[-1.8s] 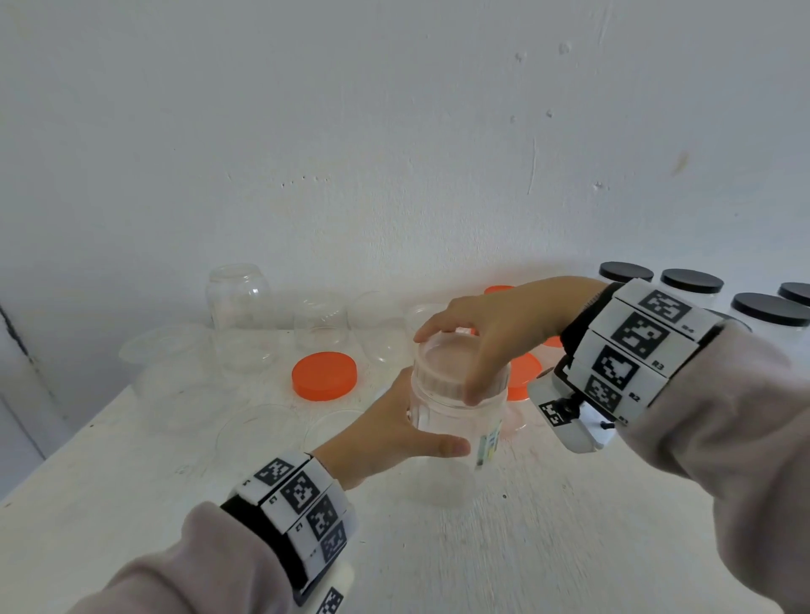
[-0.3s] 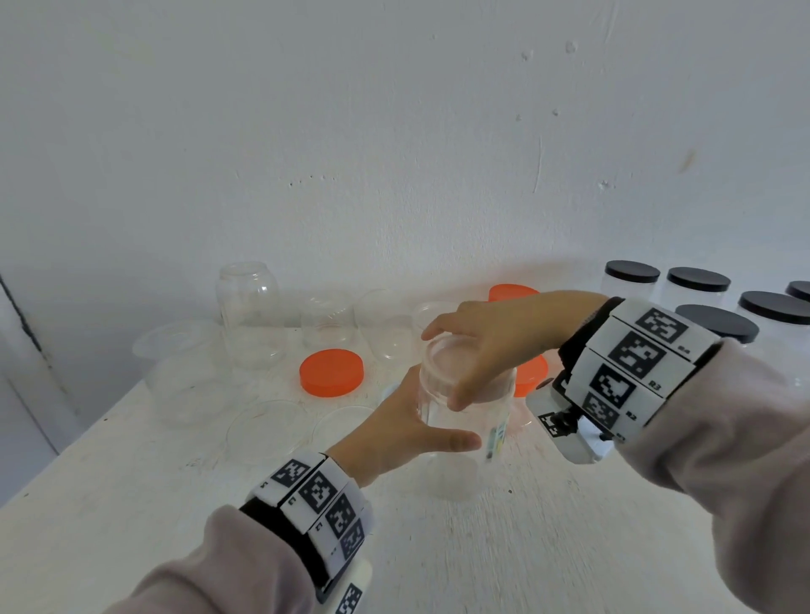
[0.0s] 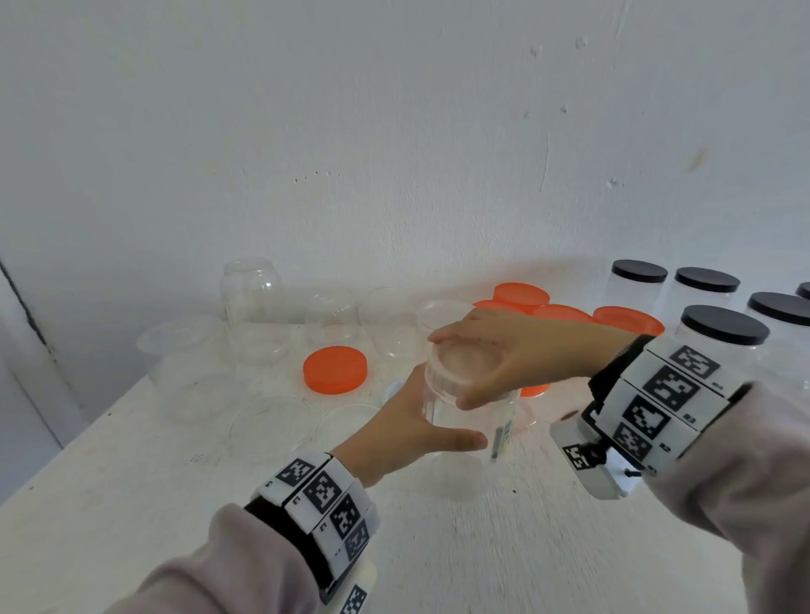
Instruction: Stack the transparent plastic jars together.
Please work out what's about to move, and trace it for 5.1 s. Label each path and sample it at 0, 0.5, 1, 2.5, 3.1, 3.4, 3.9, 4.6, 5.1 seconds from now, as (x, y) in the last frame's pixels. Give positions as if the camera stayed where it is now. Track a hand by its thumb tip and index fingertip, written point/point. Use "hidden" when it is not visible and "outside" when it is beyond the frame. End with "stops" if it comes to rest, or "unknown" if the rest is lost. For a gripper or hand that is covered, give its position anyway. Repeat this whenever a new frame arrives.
clear jar with label: (467, 428) (466, 433) (467, 426) (459, 287) (455, 287) (449, 281) (446, 281) stops
pale pink lid: (468, 363) (470, 366) (470, 362) (461, 256) (457, 259) (451, 254) stops
medium clear lid: (349, 425) (349, 425) (349, 425) (369, 427) (364, 409) (349, 375) (297, 340) (271, 340) (252, 311)
medium clear jar: (391, 324) (391, 324) (391, 324) (391, 324) (391, 324) (391, 324) (391, 324) (379, 312) (348, 307)
left hand: (489, 437)/(459, 357) (491, 437)/(459, 357) (492, 435)/(458, 351) (373, 467)/(369, 396) (376, 444)/(369, 379) (364, 417)/(366, 354) (320, 380)/(323, 336) (297, 371)/(296, 341) (280, 316)/(282, 303)
right hand: (448, 397)/(420, 331) (441, 387)/(428, 328) (438, 390)/(428, 329) (465, 284)/(457, 241) (459, 276)/(448, 246) (460, 268)/(454, 252) (376, 292)/(387, 278) (367, 329)/(403, 293) (330, 328)/(383, 304)

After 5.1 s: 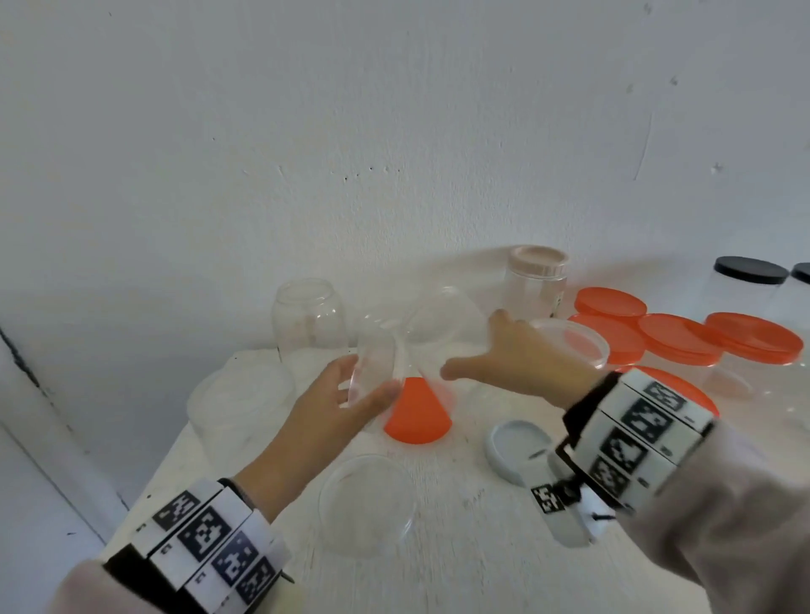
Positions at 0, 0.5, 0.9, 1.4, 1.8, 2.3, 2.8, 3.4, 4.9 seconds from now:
medium clear lid: (372, 375) (420, 388) (480, 411) (495, 429) (483, 430) (478, 436) (478, 438) (478, 438) (487, 375)
medium clear jar: (445, 339) (472, 461) (478, 485) (482, 490) (476, 495) (473, 498) (474, 499) (474, 499) (479, 436)
left hand: (401, 375)/(372, 343) (443, 408)/(423, 363) (517, 454)/(465, 359) (528, 478)/(481, 369) (485, 514)/(461, 392) (485, 509)/(474, 397) (487, 510)/(467, 391) (486, 510)/(471, 398) (435, 546)/(425, 440)
right hand: (437, 372)/(483, 331) (482, 535)/(488, 434) (493, 531)/(490, 411) (493, 519)/(492, 411) (496, 485)/(467, 369) (468, 490)/(419, 401) (473, 496)/(418, 404) (465, 488)/(423, 387) (464, 409)/(452, 336)

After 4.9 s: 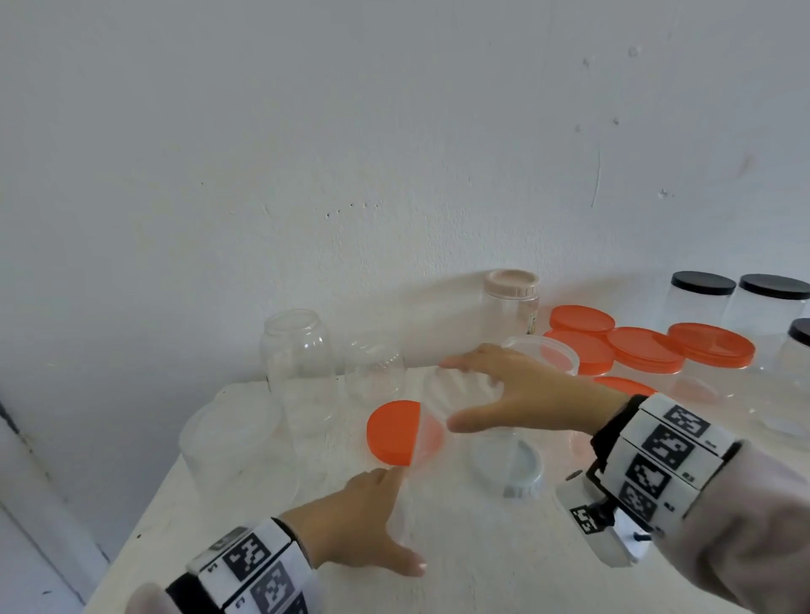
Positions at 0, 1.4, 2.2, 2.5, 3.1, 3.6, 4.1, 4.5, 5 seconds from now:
medium clear lid: (466, 392) hidden (461, 344) stops
medium clear jar: (459, 449) (454, 390) (457, 379) stops
large clear lid: (368, 522) (357, 471) (157, 487) (136, 496) (213, 433) (301, 406) (335, 398) (349, 396) (370, 392)
large clear jar: (240, 456) (240, 456) (240, 456) (234, 473) (331, 445) (410, 448) (406, 479) (398, 476) (410, 470)
left hand: (426, 564)/(413, 461) (403, 502)/(390, 396) (201, 524)/(201, 402) (184, 519)/(166, 415) (259, 448)/(245, 362) (333, 413)/(311, 348) (363, 393)/(343, 342) (378, 390)/(364, 349) (403, 397)/(387, 349)
right hand: (446, 426)/(433, 358) (427, 358)/(434, 335) (240, 432)/(238, 401) (222, 482)/(242, 419) (334, 456)/(353, 356) (416, 462)/(437, 394) (429, 502)/(433, 455) (426, 522)/(434, 442) (433, 522)/(438, 431)

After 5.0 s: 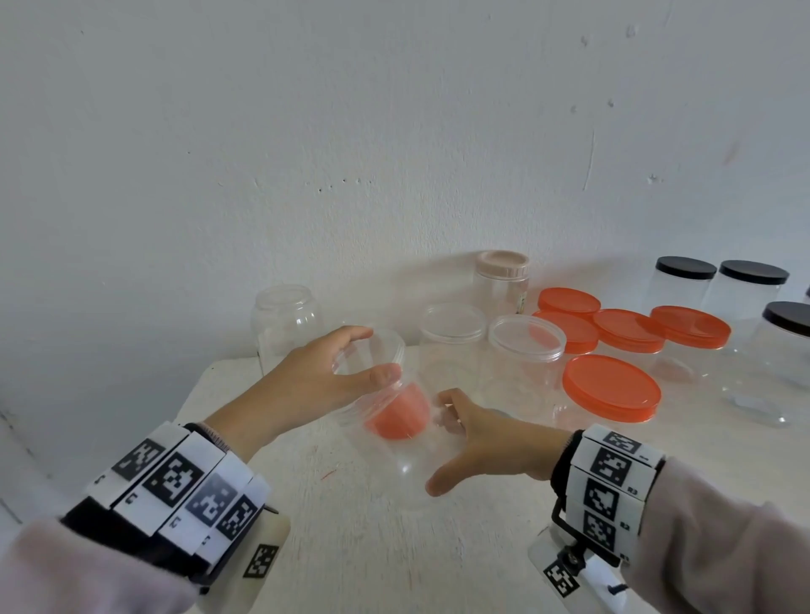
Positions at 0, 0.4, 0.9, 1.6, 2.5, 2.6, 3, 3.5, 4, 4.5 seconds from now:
large clear lid: (364, 361) (401, 376) (427, 407) (427, 412) (419, 415) stops
large clear jar: (401, 439) (422, 454) (425, 469) (425, 474) (420, 476) stops
left hand: (398, 366)/(380, 323) (436, 398)/(413, 335) (466, 452)/(440, 365) (449, 470)/(405, 352) (432, 483)/(418, 386) (432, 482)/(416, 383) (432, 483)/(421, 385) (432, 481)/(418, 392) (433, 480)/(423, 383) (435, 480)/(430, 392)
right hand: (424, 489)/(429, 404) (444, 508)/(440, 414) (437, 497)/(431, 400) (451, 485)/(439, 386) (397, 471)/(380, 393) (387, 467)/(389, 390) (407, 463)/(368, 393) (405, 465)/(373, 390) (409, 465)/(374, 387) (412, 468)/(375, 386)

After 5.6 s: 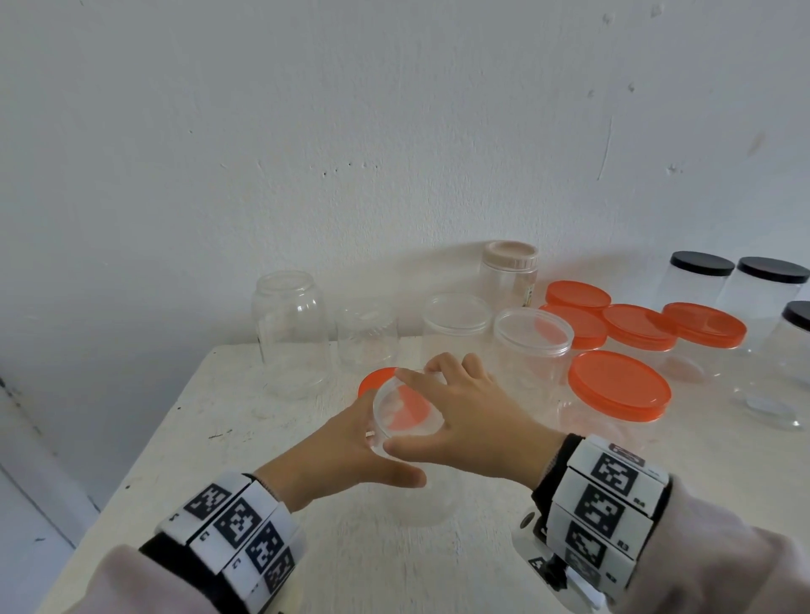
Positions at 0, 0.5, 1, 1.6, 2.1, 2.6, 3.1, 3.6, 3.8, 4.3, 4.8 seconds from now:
large clear lid: (420, 413) (431, 407) (460, 404) (464, 405) (449, 359) (713, 403) (742, 380) stops
large clear jar: (421, 471) (428, 465) (454, 460) (451, 463) (437, 419) (693, 474) (712, 434) (718, 433) stops
orange lid: (395, 398) (395, 398) (396, 398) (376, 383) (328, 390) (342, 392) (346, 407) (343, 395) (336, 392) (299, 375) (302, 371)
left hand: (433, 476)/(425, 381) (406, 473)/(419, 383) (411, 411)/(396, 372) (397, 404)/(361, 363) (348, 405)/(312, 348) (362, 412)/(332, 347) (365, 425)/(337, 359) (367, 404)/(330, 347) (354, 405)/(320, 345) (318, 392)/(288, 343) (319, 390)/(291, 338)
right hand: (380, 442)/(387, 365) (391, 438)/(400, 362) (421, 448)/(429, 359) (424, 444)/(432, 356) (420, 386)/(437, 320) (701, 424)/(662, 359) (680, 388)/(724, 350) (559, 334)/(572, 293) (429, 329)/(434, 289) (344, 337)/(376, 299) (346, 357)/(376, 301)

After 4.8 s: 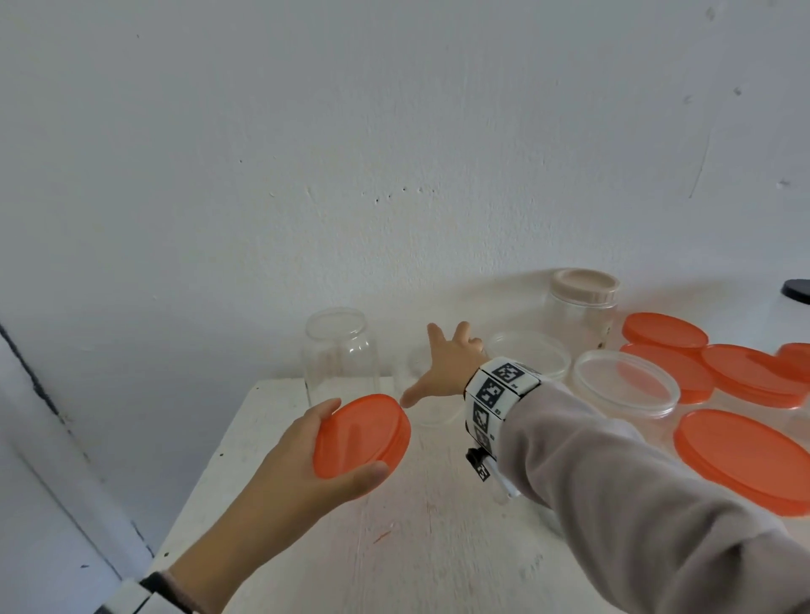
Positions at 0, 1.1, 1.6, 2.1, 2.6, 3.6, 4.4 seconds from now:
orange lid: (362, 438) (429, 440) (455, 456) (490, 476) (496, 500) (487, 507) (497, 499)
small clear jar: (429, 386) (473, 511) (494, 517) (494, 553) (495, 571) (489, 576) (500, 571)
left hand: (387, 473)/(344, 389) (463, 473)/(406, 373) (498, 493)/(427, 387) (533, 531)/(460, 407) (537, 570)/(466, 425) (485, 594)/(459, 462) (504, 582)/(465, 462)
right hand: (401, 404)/(432, 338) (469, 527)/(489, 446) (486, 551)/(507, 452) (492, 600)/(498, 479) (496, 593)/(500, 478) (488, 571)/(422, 444) (466, 551)/(457, 436)

